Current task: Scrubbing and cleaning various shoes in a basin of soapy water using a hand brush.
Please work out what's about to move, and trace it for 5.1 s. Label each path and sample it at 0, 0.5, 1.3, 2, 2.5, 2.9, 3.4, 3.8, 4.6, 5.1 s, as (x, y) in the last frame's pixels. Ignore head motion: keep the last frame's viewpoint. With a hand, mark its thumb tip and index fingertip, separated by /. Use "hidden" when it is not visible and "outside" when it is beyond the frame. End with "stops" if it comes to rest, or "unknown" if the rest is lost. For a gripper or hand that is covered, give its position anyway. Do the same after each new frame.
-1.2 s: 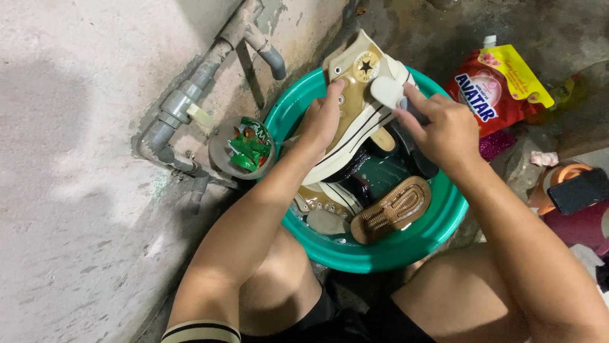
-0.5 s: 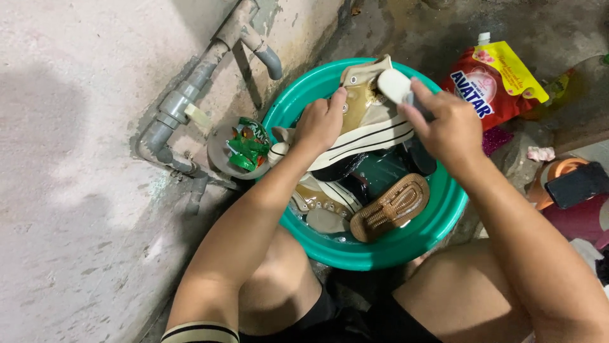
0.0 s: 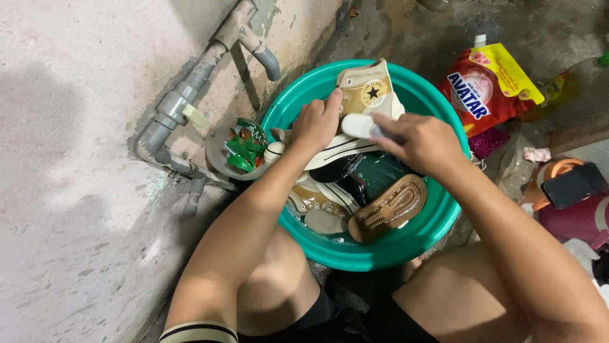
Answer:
white scrub brush with grey handle: (373, 130) (386, 104) (367, 127) (360, 148) (378, 114) (366, 130) (391, 99) (388, 108) (390, 106) (385, 108)
left hand: (339, 90)/(335, 120) (336, 81)/(338, 107) (325, 84)/(330, 106) (323, 81)/(332, 102) (323, 80)/(330, 99) (321, 82)/(332, 97) (318, 79)/(334, 97) (321, 78)/(337, 96) (323, 80)/(338, 103) (324, 80)/(332, 107)
right hand: (378, 139)/(376, 118) (390, 116)/(393, 92) (370, 137)/(369, 114) (361, 156)/(361, 136) (373, 126)/(383, 90) (374, 139)/(367, 118) (391, 114)/(395, 78) (384, 122)/(391, 93) (389, 119)/(392, 89) (384, 121)/(392, 97)

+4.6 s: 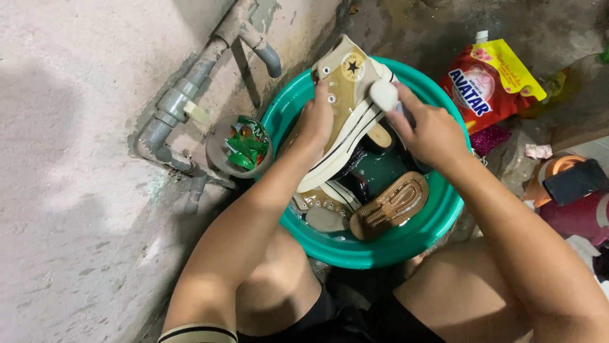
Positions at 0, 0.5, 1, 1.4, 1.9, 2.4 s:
white scrub brush with grey handle: (393, 104) (388, 106) (372, 118) (379, 118) (366, 129) (378, 112)
left hand: (326, 77)/(340, 101) (327, 77)/(334, 105) (336, 74)/(336, 101) (341, 85)/(340, 112) (326, 58)/(342, 94) (325, 73)/(334, 87)
right hand: (392, 117)/(395, 87) (386, 119)/(394, 94) (372, 125)/(377, 93) (380, 127)/(382, 106) (367, 140)/(364, 115) (378, 121)/(380, 98)

